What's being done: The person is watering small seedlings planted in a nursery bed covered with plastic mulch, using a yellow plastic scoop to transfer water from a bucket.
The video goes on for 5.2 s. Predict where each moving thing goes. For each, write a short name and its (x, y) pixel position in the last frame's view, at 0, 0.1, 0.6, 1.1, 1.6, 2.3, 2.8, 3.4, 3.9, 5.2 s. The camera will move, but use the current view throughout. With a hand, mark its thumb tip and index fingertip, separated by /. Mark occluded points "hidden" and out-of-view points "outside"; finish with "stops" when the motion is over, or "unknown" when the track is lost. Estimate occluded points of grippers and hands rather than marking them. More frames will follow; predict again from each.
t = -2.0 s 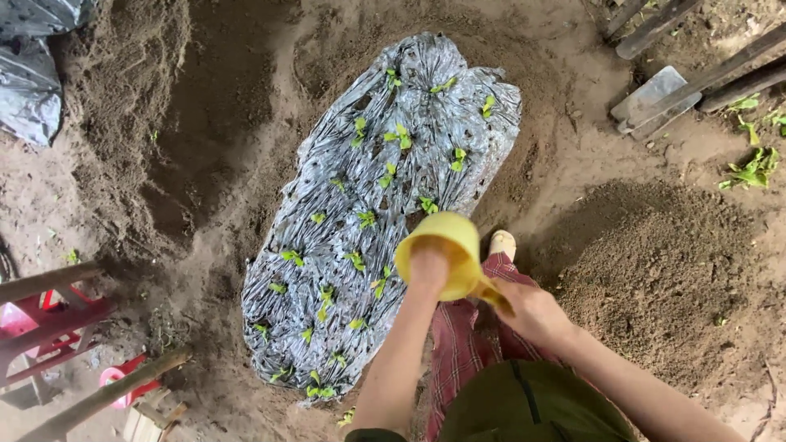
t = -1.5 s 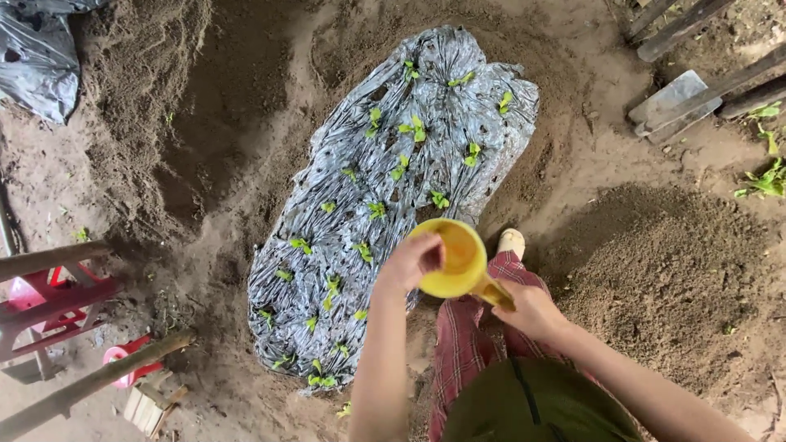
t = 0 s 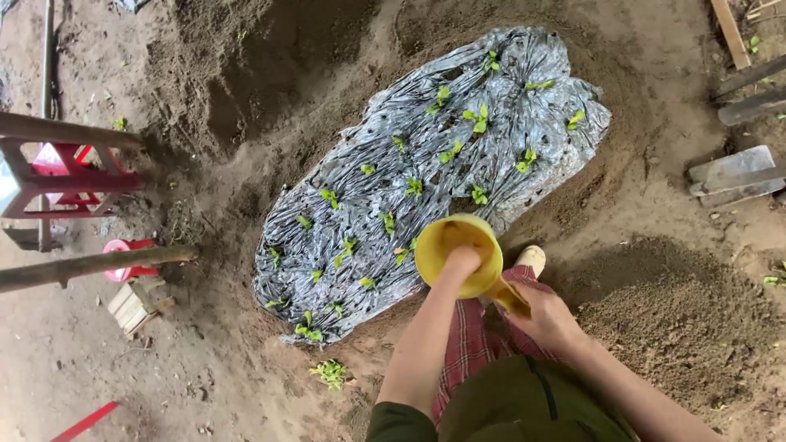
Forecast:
yellow plastic scoop with handle: (462, 257) (464, 258) (511, 232) (469, 242) (446, 268) (472, 245) (469, 245) (450, 264) (464, 247) (451, 252)
left hand: (475, 262)/(475, 268) (478, 246)/(481, 250) (342, 209)/(341, 191) (472, 259)/(475, 250) (462, 254)/(466, 264) (283, 264)/(275, 257) (397, 250)/(403, 236) (458, 258)/(465, 257) (320, 265)/(322, 259) (452, 247)/(455, 257)
right hand: (502, 317)/(505, 283) (505, 318)/(509, 284) (538, 298)/(548, 274) (508, 305)/(510, 282) (494, 321)/(496, 291) (510, 308)/(516, 277) (505, 307)/(511, 276) (499, 317)/(499, 284) (509, 304)/(509, 279) (494, 311)/(497, 277)

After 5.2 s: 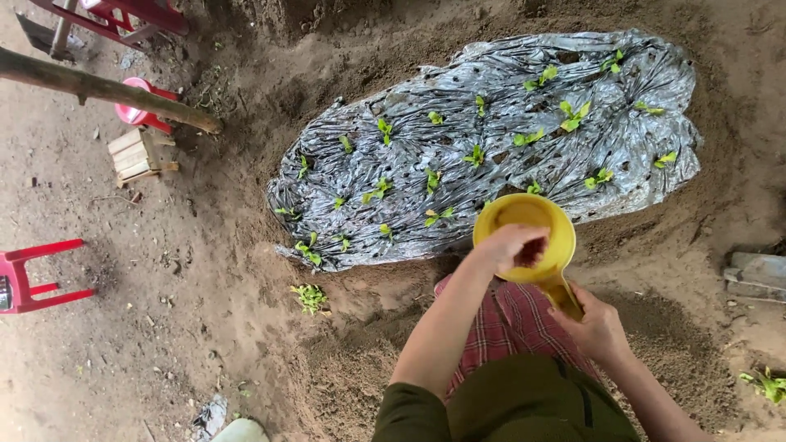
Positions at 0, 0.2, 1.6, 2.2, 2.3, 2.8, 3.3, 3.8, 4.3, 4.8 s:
yellow plastic scoop with handle: (528, 239) (536, 241) (553, 214) (566, 225) (580, 230) (571, 233) (491, 232) (402, 250) (474, 229) (517, 208)
left hand: (543, 235)/(541, 246) (502, 222)/(511, 225) (533, 228)/(511, 212) (549, 254)/(506, 224) (559, 253)/(516, 215) (550, 256)/(509, 230) (478, 249)/(450, 224) (408, 272)/(379, 264) (478, 243)/(445, 214) (506, 230)/(493, 218)
right hand: (552, 313)/(565, 281) (558, 313)/(569, 289) (560, 295)/(577, 272) (554, 232)/(562, 217) (566, 211)/(573, 209) (548, 215)/(552, 219) (520, 184)/(529, 209) (573, 147)/(585, 115) (584, 203)/(610, 155) (556, 294)/(569, 268)

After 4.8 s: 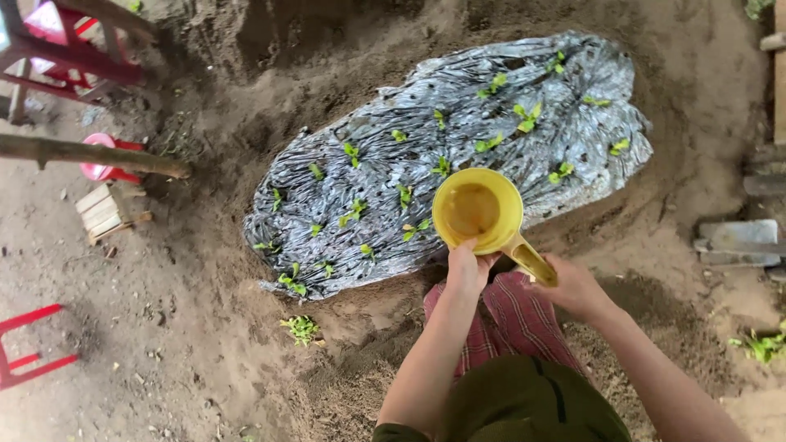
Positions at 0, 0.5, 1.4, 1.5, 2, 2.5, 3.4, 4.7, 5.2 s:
yellow plastic scoop with handle: (479, 214) (561, 204) outside outside (759, 106) (635, 225) (591, 266) (611, 176) (589, 200)
left hand: (473, 236)/(460, 226) (458, 222)/(462, 226) (477, 229)/(452, 233) (538, 231)/(514, 218) outside/(744, 150) (646, 216)/(649, 215) (583, 254)/(590, 260) (450, 217)/(426, 215) (634, 196)/(601, 199)
right hand: (525, 292)/(535, 264) (565, 296)/(580, 280) outside outside outside (747, 230)/(721, 215) (693, 249)/(661, 229) (711, 209)/(706, 192) (692, 223)/(683, 205)

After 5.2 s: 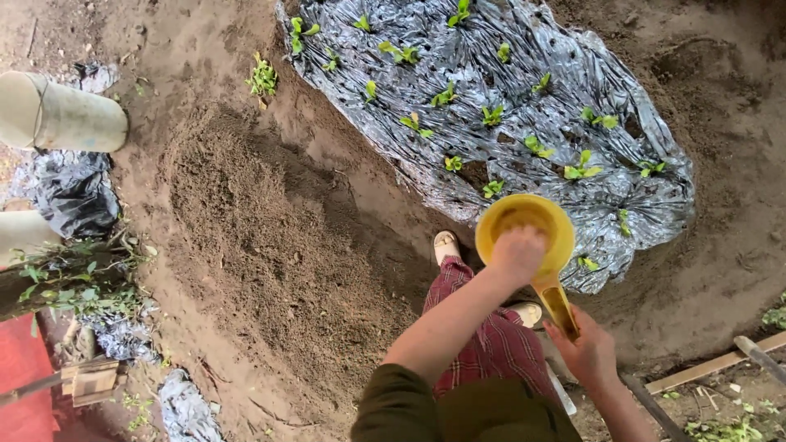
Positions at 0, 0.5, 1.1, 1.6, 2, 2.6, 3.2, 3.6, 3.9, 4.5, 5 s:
yellow plastic scoop with handle: (527, 242) (563, 290) (651, 312) (553, 288) (616, 304) (611, 258) (467, 228) (492, 221) (519, 201) (495, 192) (558, 218)
left hand: (551, 269)/(533, 246) (610, 271)/(608, 279) (656, 310)/(662, 301) (580, 282)/(563, 268) (680, 294)/(672, 297) (624, 253)/(637, 237) (480, 238)/(473, 233) (489, 153)/(492, 142) (445, 130)/(451, 114) (350, 279)/(351, 272) (389, 413)/(391, 410)
right hand: (548, 327)/(561, 315) (570, 375)/(584, 365) (619, 392)/(629, 395) (572, 380)/(588, 365) (600, 388)/(606, 392) (600, 339)/(610, 340) (509, 306)/(515, 298) (518, 292)/(528, 280) (532, 272)/(542, 272) (519, 256)/(530, 253) (590, 284)/(601, 294)

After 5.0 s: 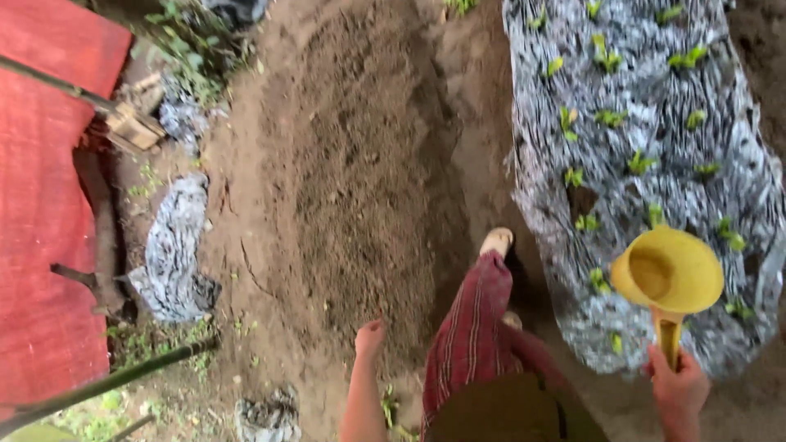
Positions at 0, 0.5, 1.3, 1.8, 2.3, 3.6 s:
yellow plastic scoop with handle: (668, 274) (683, 317) (633, 97) (609, 21) outside outside
left hand: (381, 324)/(380, 324) (388, 380)/(390, 375) (370, 211)/(370, 210) (353, 212)/(353, 212) unknown
right hand: (652, 346)/(653, 361) (668, 382)/(667, 392) (624, 157)/(625, 175) (598, 72)/(599, 85) (575, 0)/(575, 15) outside

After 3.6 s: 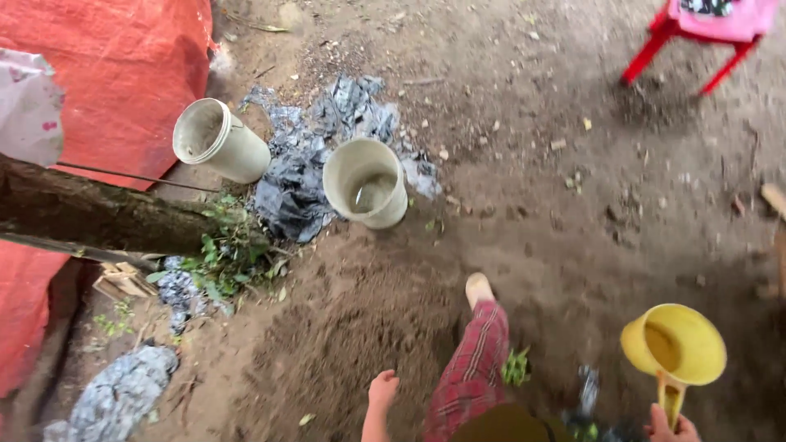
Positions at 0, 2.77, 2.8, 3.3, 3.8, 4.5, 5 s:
yellow plastic scoop with handle: (673, 347) (368, 184) (368, 184) (368, 184) (368, 184) (368, 184) hidden
left hand: (397, 379)/(394, 373) (586, 307)/(592, 310) (589, 307)/(596, 309) (659, 307)/(660, 309) (629, 316)/(635, 314) (603, 307)/(602, 305) outside
right hand: (655, 404)/(659, 414) (322, 199)/(325, 197) (329, 202)/(332, 200) (416, 212)/(417, 208) (382, 234)/(379, 233) (376, 258)/(374, 255) (368, 391)/(367, 387)

